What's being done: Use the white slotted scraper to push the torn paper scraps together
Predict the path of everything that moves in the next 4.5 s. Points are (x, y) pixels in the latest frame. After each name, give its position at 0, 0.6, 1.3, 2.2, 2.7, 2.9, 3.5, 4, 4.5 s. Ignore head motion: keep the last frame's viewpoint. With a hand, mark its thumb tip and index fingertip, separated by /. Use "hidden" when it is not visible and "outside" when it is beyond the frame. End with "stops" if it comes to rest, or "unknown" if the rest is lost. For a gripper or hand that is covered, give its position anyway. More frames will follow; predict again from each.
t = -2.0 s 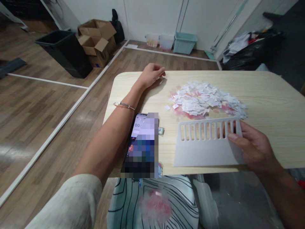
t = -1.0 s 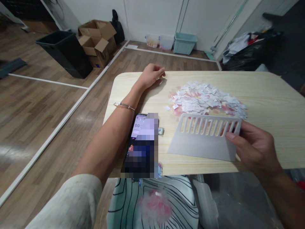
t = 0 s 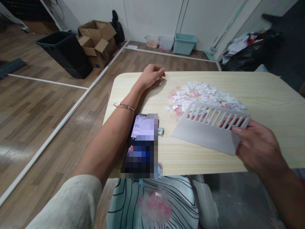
white slotted plastic scraper: (211, 127) (213, 130) (213, 130) (211, 132) (212, 131) (212, 131) (212, 135) stops
right hand: (225, 124)/(223, 115) (223, 127)/(220, 122) (222, 129)/(218, 127) (221, 131)/(216, 128) (221, 132)/(216, 126) (222, 132)/(216, 127) (219, 134)/(216, 131) (217, 136)/(216, 133) (215, 137)/(216, 134)

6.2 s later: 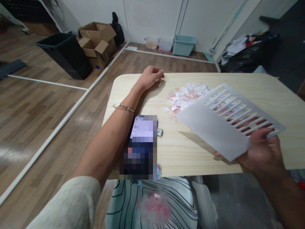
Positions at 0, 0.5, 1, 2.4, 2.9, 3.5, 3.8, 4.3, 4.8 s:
white slotted plastic scraper: (228, 122) (243, 115) hidden (226, 127) (238, 127) (233, 127) (228, 129) (223, 129) (223, 127)
right hand: (251, 123)/(233, 114) (231, 126)/(245, 122) unknown

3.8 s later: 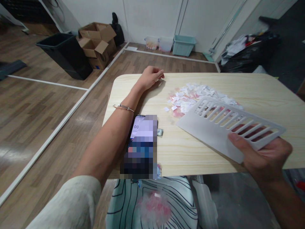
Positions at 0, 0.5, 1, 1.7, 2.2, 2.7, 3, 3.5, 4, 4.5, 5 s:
white slotted plastic scraper: (228, 128) (223, 129) (223, 126) (221, 136) (221, 132) (218, 133) (213, 133) (211, 137) (209, 143) (207, 150) (207, 152)
right hand: (225, 133)/(229, 131) (223, 134)/(225, 133) (222, 132)/(224, 131) (222, 139)/(224, 136) (222, 136)/(226, 133) (219, 138)/(220, 135) (216, 139)/(214, 137) (214, 142)/(213, 142) (211, 145)/(214, 149) (211, 149)/(216, 156) (210, 151)/(221, 160)

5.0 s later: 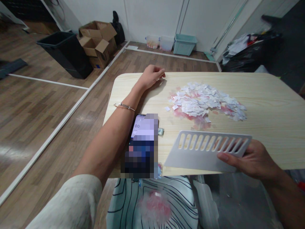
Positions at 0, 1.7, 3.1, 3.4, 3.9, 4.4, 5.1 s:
white slotted plastic scraper: (208, 151) (229, 126) (225, 124) (224, 125) (225, 128) (226, 130) (226, 130)
right hand: (212, 150)/(223, 160) (233, 132)/(227, 130) (220, 135)/(225, 144) (219, 136)/(223, 146) unknown

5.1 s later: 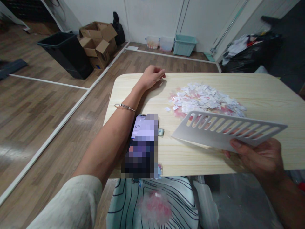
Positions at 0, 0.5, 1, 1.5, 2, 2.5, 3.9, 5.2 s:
white slotted plastic scraper: (226, 130) (225, 131) (225, 134) (225, 137) (226, 146) (225, 143) (224, 136) (226, 132)
right hand: (219, 141)/(229, 138) (220, 142)/(229, 138) (220, 143)/(230, 137) (223, 145)/(231, 141) (224, 151)/(231, 147) (222, 151)/(230, 148) (220, 145)/(228, 140) (223, 142)/(230, 135)

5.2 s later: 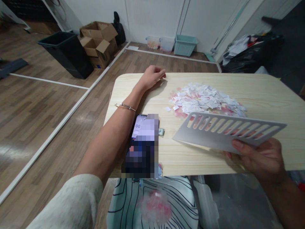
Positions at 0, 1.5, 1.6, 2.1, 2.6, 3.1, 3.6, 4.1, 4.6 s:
white slotted plastic scraper: (227, 132) (225, 128) (225, 128) (226, 129) (222, 130) (221, 133) (220, 140) (220, 142) (220, 136)
right hand: (224, 141)/(231, 135) (228, 137)/(226, 135) (227, 137)/(226, 135) (228, 138)/(230, 135) (224, 138)/(229, 137) (222, 140)/(230, 139) (222, 147)/(231, 145) (222, 147)/(231, 145) (224, 144)/(229, 142)

